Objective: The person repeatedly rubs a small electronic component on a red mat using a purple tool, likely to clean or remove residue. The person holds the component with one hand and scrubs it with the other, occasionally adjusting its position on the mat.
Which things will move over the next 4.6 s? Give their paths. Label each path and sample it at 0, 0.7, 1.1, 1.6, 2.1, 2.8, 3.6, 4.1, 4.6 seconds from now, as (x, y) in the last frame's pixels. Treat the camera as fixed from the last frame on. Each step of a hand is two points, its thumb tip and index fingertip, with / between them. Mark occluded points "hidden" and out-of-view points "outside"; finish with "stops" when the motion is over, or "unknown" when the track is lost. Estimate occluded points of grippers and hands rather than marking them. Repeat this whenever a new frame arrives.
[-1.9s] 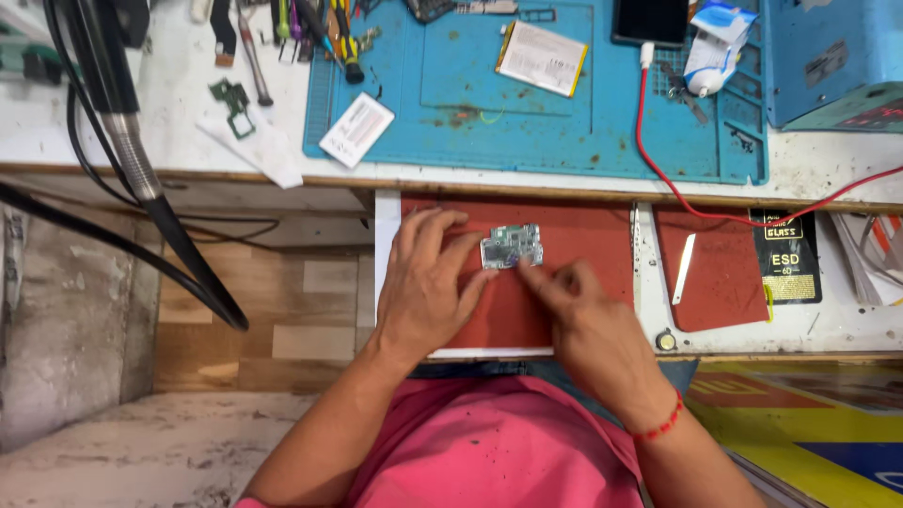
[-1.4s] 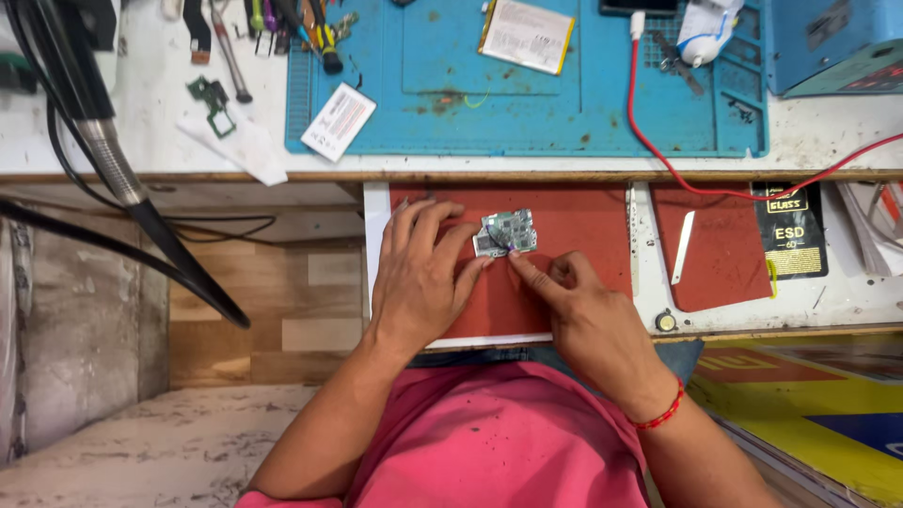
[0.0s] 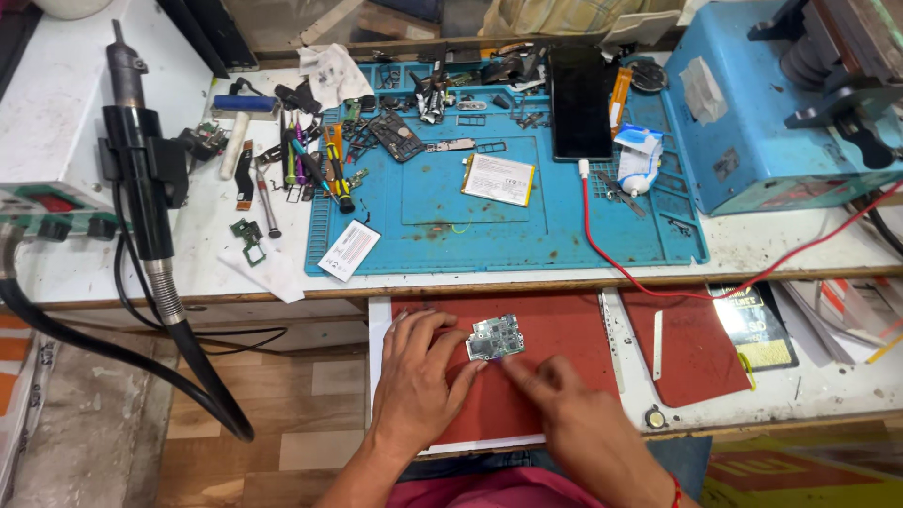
purple toothbrush: (505, 364) (510, 361) (505, 352) (522, 337) (516, 357) (502, 366) (513, 349) stops
right hand: (557, 405)/(509, 351) (553, 401)/(506, 345) (546, 396)/(500, 342) (557, 385)/(524, 335) (562, 399)/(511, 351) (551, 402)/(504, 358) (552, 392)/(514, 346) (551, 396)/(516, 344) (550, 397)/(513, 352)

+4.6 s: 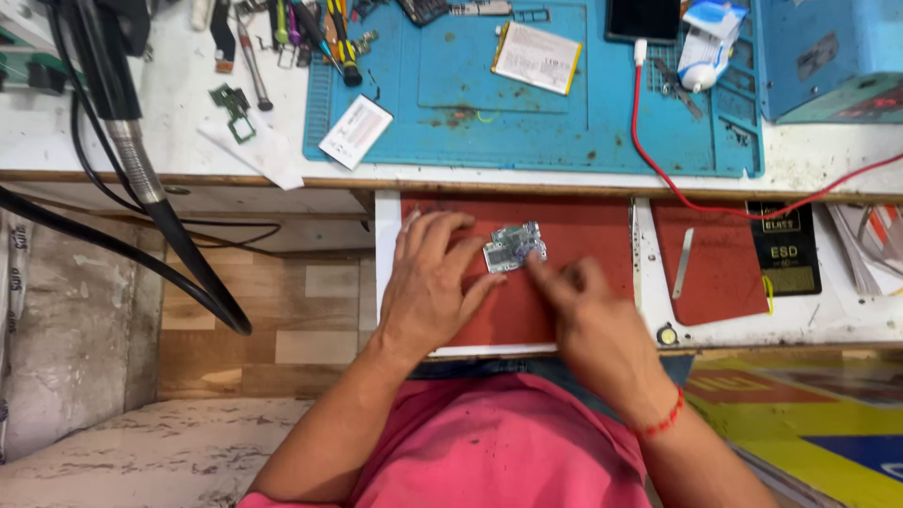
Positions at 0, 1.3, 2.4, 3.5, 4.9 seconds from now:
purple toothbrush: (535, 261) (547, 247) (509, 281) (537, 266) (510, 276)
right hand: (571, 312)/(537, 264) (578, 297)/(551, 248) (554, 318)/(512, 270) (568, 311)/(536, 261) (555, 318)/(511, 270)

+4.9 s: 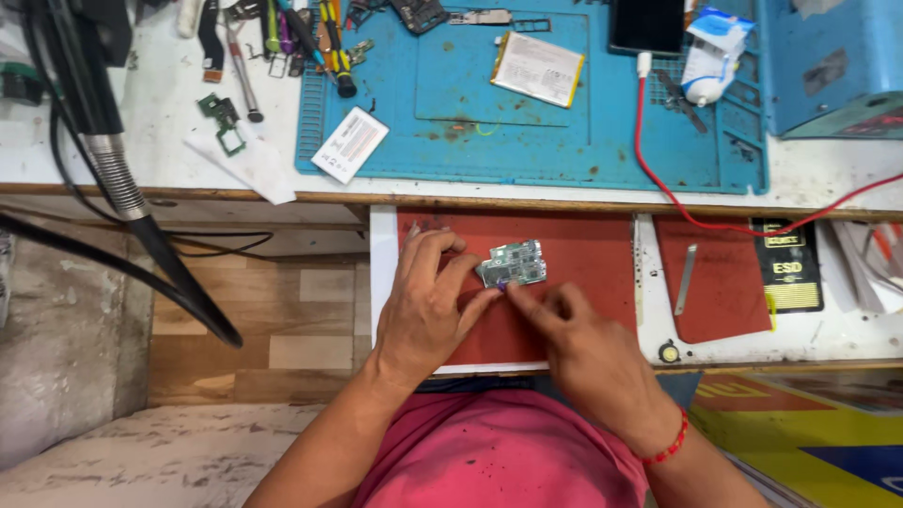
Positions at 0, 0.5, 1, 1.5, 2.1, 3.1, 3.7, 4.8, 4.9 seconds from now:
purple toothbrush: (511, 289) (524, 294) (544, 264) (530, 257) (523, 287) (550, 257) (519, 289) (550, 257) (525, 285)
right hand: (558, 333)/(512, 283) (573, 330)/(525, 283) (586, 310)/(548, 261) (568, 304)/(529, 256) (574, 330)/(529, 279) (582, 314)/(551, 258) (567, 326)/(523, 277) (580, 309)/(551, 256) (568, 323)/(528, 274)

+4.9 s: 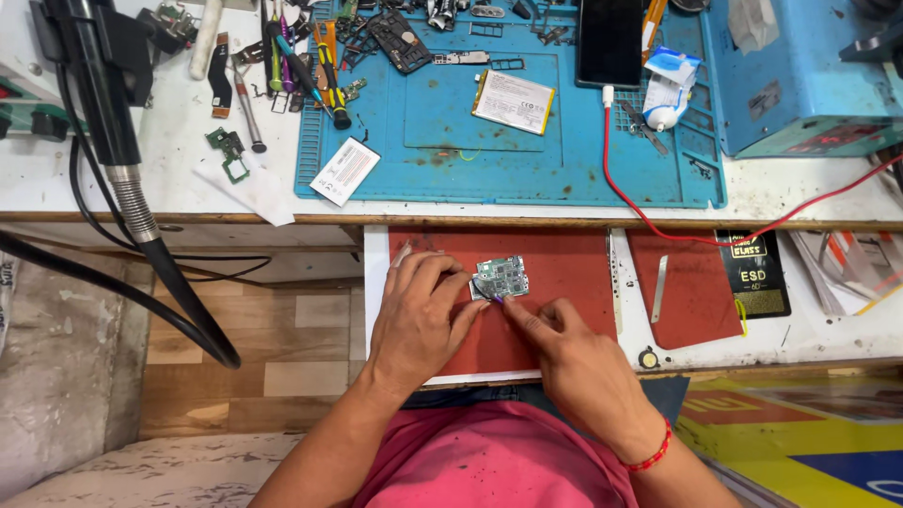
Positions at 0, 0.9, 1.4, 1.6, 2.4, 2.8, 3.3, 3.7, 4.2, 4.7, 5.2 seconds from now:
purple toothbrush: (506, 303) (512, 297) (506, 303) (504, 297) (503, 304) (500, 303) (517, 291) (518, 297) (505, 305) (509, 302) (515, 271)
left hand: (481, 309)/(467, 276) (483, 308)/(469, 276) (482, 307)/(467, 273) (483, 309)/(467, 275) (482, 307)/(462, 281) (479, 308)/(460, 278) (489, 306)/(464, 270) (490, 308)/(469, 270) (483, 315)/(462, 277) (480, 310)/(459, 280) (471, 314)/(448, 286)
right hand: (549, 339)/(510, 293) (552, 335)/(509, 287) (550, 335)/(508, 292) (550, 338)/(508, 292) (545, 339)/(501, 289) (552, 337)/(505, 294) (570, 317)/(515, 282) (574, 320)/(517, 287) (553, 338)/(507, 295) (553, 337)/(514, 294) (558, 316)/(518, 271)

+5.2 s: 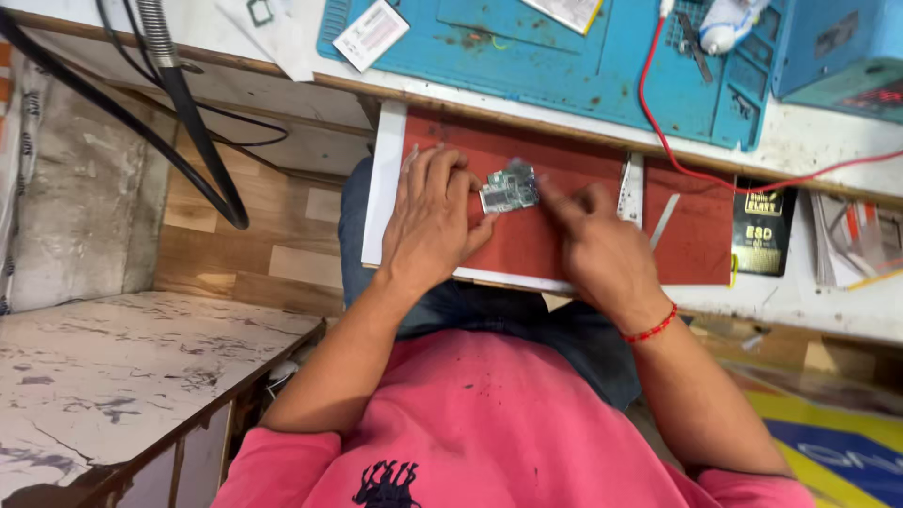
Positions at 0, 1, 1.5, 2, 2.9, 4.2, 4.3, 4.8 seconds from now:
purple toothbrush: (542, 185) (560, 197) (587, 196) (594, 200) (538, 219) (504, 219) (531, 184) (538, 198)
left hand: (489, 220)/(471, 186) (505, 215)/(507, 170) (526, 187)/(511, 140) (526, 225)/(480, 164) (488, 222)/(470, 182) (490, 220)/(469, 175) (490, 223)/(465, 180) (489, 238)/(472, 186)
right hand: (576, 238)/(545, 186) (579, 226)/(565, 190) (597, 224)/(593, 191) (599, 222)/(597, 189) (556, 254)/(529, 217) (547, 252)/(507, 203) (557, 236)/(534, 185) (565, 248)/(538, 197)

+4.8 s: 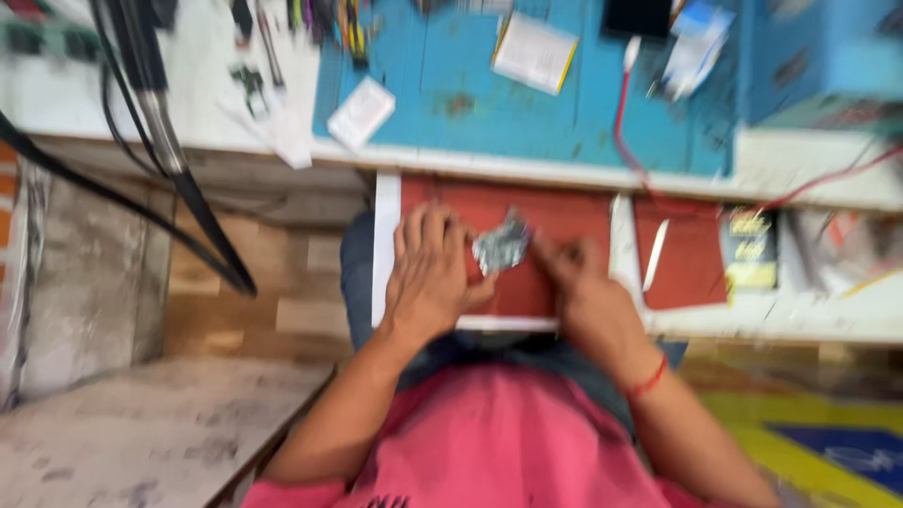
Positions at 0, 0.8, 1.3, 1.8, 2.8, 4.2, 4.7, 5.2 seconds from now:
purple toothbrush: (535, 240) (505, 271) (506, 270) (509, 262) (532, 233) (515, 233) (530, 232) (525, 237)
right hand: (565, 286)/(534, 240) (548, 304)/(508, 264) (553, 303)/(509, 255) (553, 304)/(513, 252) (563, 286)/(534, 236) (556, 289)/(522, 238) (562, 283)/(532, 235) (561, 282)/(526, 234)

